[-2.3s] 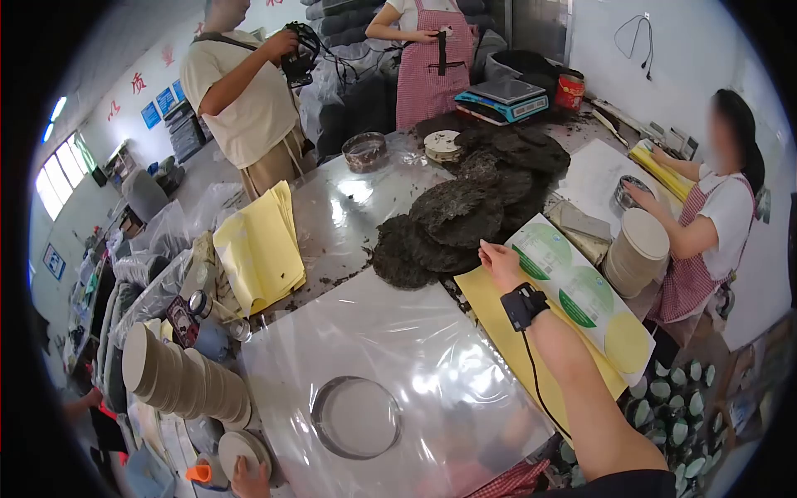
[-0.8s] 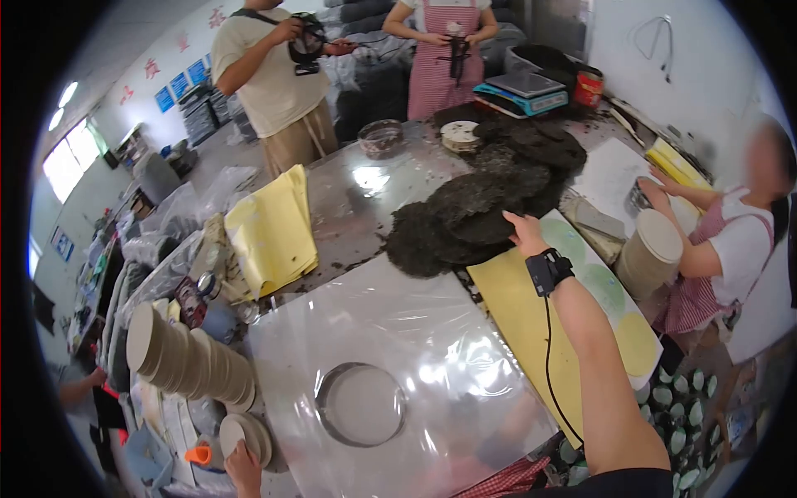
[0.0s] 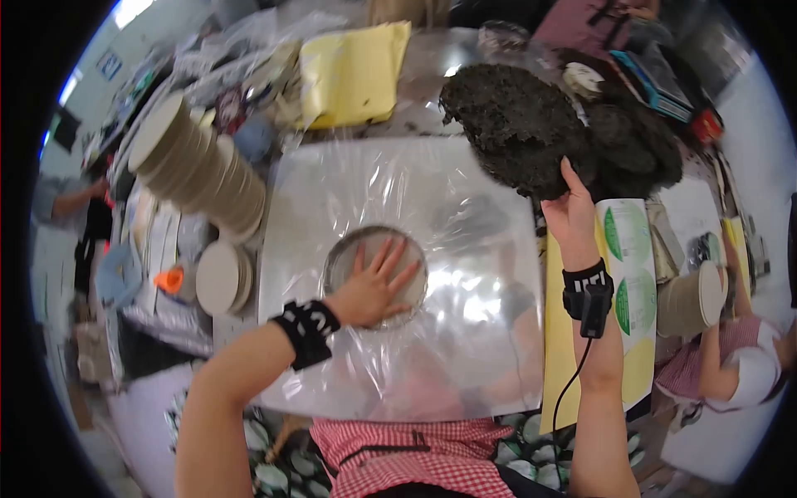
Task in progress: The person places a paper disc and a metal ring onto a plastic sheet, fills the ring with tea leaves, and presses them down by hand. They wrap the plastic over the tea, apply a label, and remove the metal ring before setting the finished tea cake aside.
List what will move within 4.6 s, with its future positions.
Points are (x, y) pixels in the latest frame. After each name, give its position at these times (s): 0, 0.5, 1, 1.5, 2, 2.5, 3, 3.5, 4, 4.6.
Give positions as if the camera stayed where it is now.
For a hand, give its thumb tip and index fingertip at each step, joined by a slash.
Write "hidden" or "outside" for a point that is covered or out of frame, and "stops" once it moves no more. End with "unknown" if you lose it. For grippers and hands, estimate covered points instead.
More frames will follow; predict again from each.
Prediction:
dark round tea leaf cake: (517, 129) (360, 286) (369, 282) (342, 279) (353, 289) (366, 269) (361, 270) (349, 273) (338, 265) (334, 262)
left hand: (406, 306)/(414, 262) (324, 278)/(312, 258) (350, 236)/(350, 210) (318, 261)/(300, 242) (309, 276)/(305, 248) (332, 280)/(321, 261) (331, 282)/(320, 263) (289, 272)/(285, 252) (331, 278)/(318, 266) (356, 312)/(357, 245)
right hand: (567, 159)/(561, 148) (418, 277)/(430, 254) (419, 268)/(425, 239) (420, 265)/(434, 230) (424, 272)/(444, 236) (417, 274)/(441, 244) (415, 273)/(438, 242) (419, 262)/(440, 239) (409, 276)/(435, 249) (382, 312)/(389, 268)

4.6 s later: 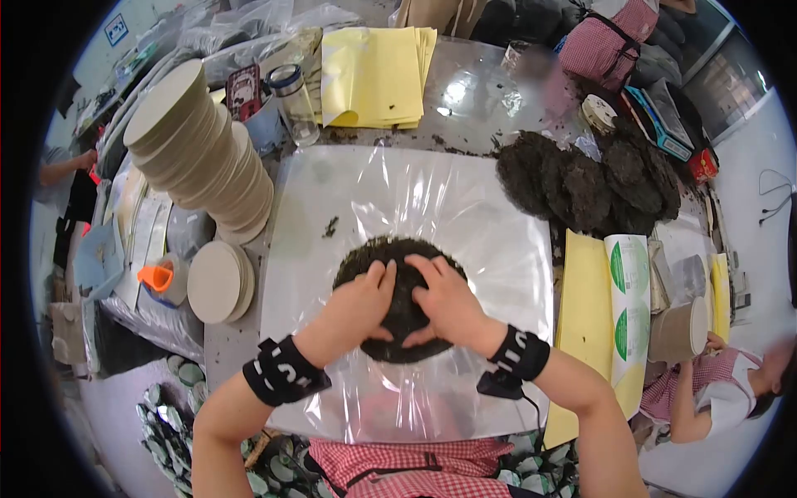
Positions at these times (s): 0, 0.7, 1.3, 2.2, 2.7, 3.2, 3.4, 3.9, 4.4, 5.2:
dark round tea leaf cake: (400, 299) (400, 306) (402, 320) (396, 311) (400, 312) (401, 317) (411, 326) (412, 318) (407, 320) (423, 313)
clear plastic sheet: (403, 296) (403, 296) (408, 274) (396, 306) (424, 298) (397, 278) (411, 299) (407, 314) (408, 315) (417, 308)
left hand: (383, 336)/(390, 266) (374, 338)/(388, 285) (344, 249)/(342, 235) (355, 371)/(331, 323) (394, 333)/(382, 334) (374, 326)/(341, 269) (416, 318)/(403, 285) (418, 337)/(419, 315) (425, 344)/(419, 295) (439, 358)/(429, 292)
right hand: (412, 338)/(421, 293) (409, 329)/(414, 292) (383, 359)/(361, 321) (376, 342)/(371, 297) (585, 303)/(594, 285) (432, 313)/(422, 281) (462, 320)/(457, 290) (401, 319)/(399, 306) (414, 327)/(410, 322) (613, 336)/(627, 328)

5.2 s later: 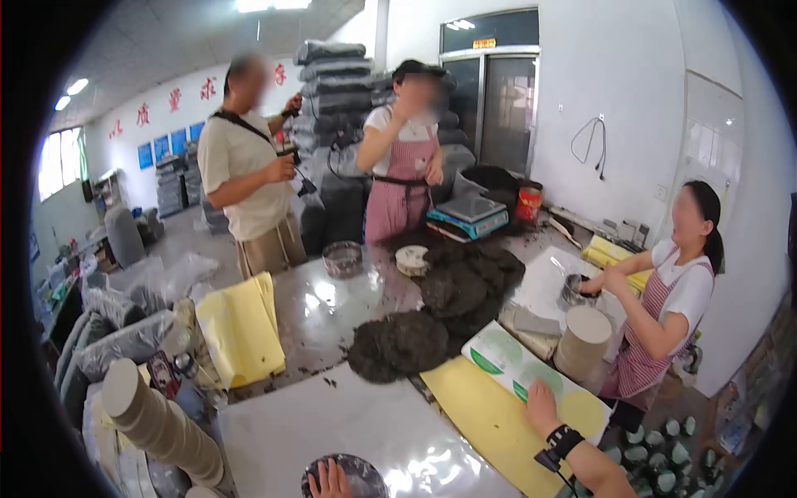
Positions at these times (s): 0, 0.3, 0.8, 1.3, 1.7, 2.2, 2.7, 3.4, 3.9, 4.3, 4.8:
metal ring mold: (345, 483) (345, 483) (345, 483) (345, 483) (345, 483) outside outside outside outside outside (323, 473)
beige paper disc: (203, 493) (203, 493) (203, 493) (203, 493) (203, 493) (203, 493) (203, 493) (203, 493) (203, 493) (203, 493) outside
dark round tea leaf cake: (345, 482) (343, 490) (341, 491) (337, 488) (334, 485) outside outside hidden hidden hidden hidden
clear plastic sheet: (345, 482) (343, 490) (341, 491) (337, 488) (334, 485) outside outside hidden hidden hidden hidden
clear plastic sheet: hidden hidden hidden hidden hidden hidden outside outside (342, 479) (349, 476) (353, 473)
round green and white label: (540, 383) (538, 380) (617, 352) (338, 489) (336, 489) outside outside hidden hidden hidden hidden
left hand: outside/(340, 469) outside/(342, 468) (371, 496)/(336, 468) outside/(351, 474) (306, 494)/(289, 470) outside/(343, 493) outside outside outside outside outside
right hand: (527, 400)/(534, 385) (531, 402)/(537, 393) (572, 360)/(576, 344) outside/(341, 475) (326, 497)/(310, 470) (329, 484)/(313, 476) (379, 476)/(367, 469) outside outside outside outside

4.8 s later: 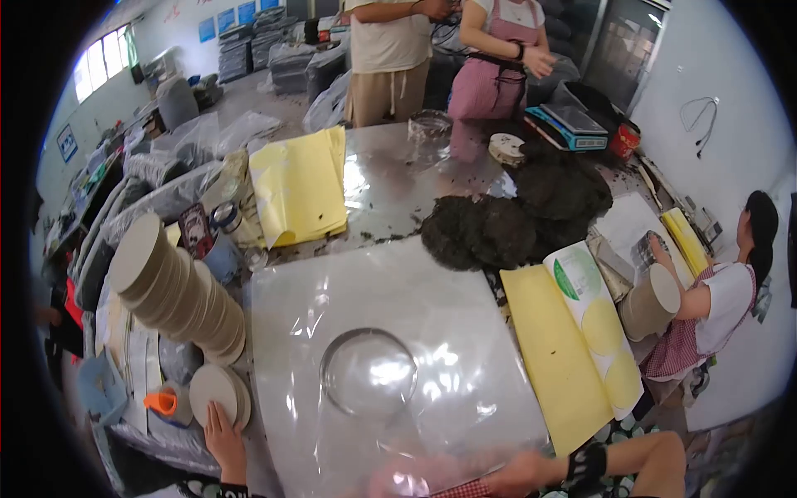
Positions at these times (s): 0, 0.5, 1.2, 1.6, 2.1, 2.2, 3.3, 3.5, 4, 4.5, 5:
beige paper disc: (214, 396) (217, 401) (372, 365) (371, 370) hidden hidden hidden hidden hidden hidden hidden
dark round tea leaf cake: (501, 230) (501, 230) (513, 216) (421, 276) (371, 367) (369, 367) (378, 370) (377, 370) (377, 383) (377, 386) (375, 390)
clear plastic sheet: (389, 367) (392, 356) (384, 370) (384, 370) (384, 370) (384, 370) (384, 371) (376, 373) (384, 372) (395, 371) (365, 368)
left hand: (243, 430)/(230, 415) (236, 424)/(227, 410) (397, 405)/(402, 369) (391, 361)/(386, 337) (347, 375)/(335, 344) (343, 374)/(334, 344) (293, 308)/(284, 303) (277, 326)/(251, 297) (377, 443)/(349, 401) (385, 413)/(372, 409) (371, 413)/(333, 391)
right hand: (495, 467)/(474, 455) (529, 224)/(535, 231) (536, 215)/(535, 217) (475, 263)/(477, 262) (383, 393)/(374, 358) (381, 399)/(381, 366) (375, 406)/(346, 385) (376, 405)/(345, 385) (366, 416)/(346, 395) (538, 338)/(545, 319) (380, 399)/(370, 371)

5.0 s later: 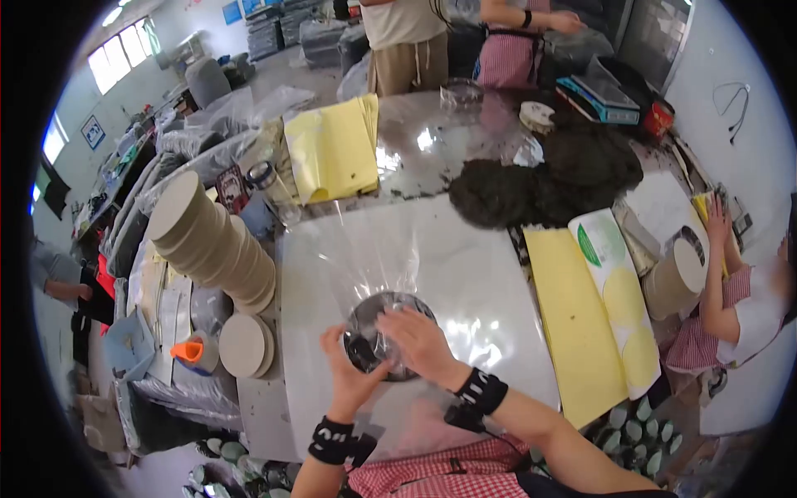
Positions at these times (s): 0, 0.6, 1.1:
clear plastic sheet: (386, 317) (390, 359) (413, 344)
left hand: (384, 354)/(350, 330) (386, 341)/(367, 320) (419, 367)/(405, 322)
right hand: (395, 343)/(387, 313) (400, 339)/(380, 338) (410, 365)/(408, 355)

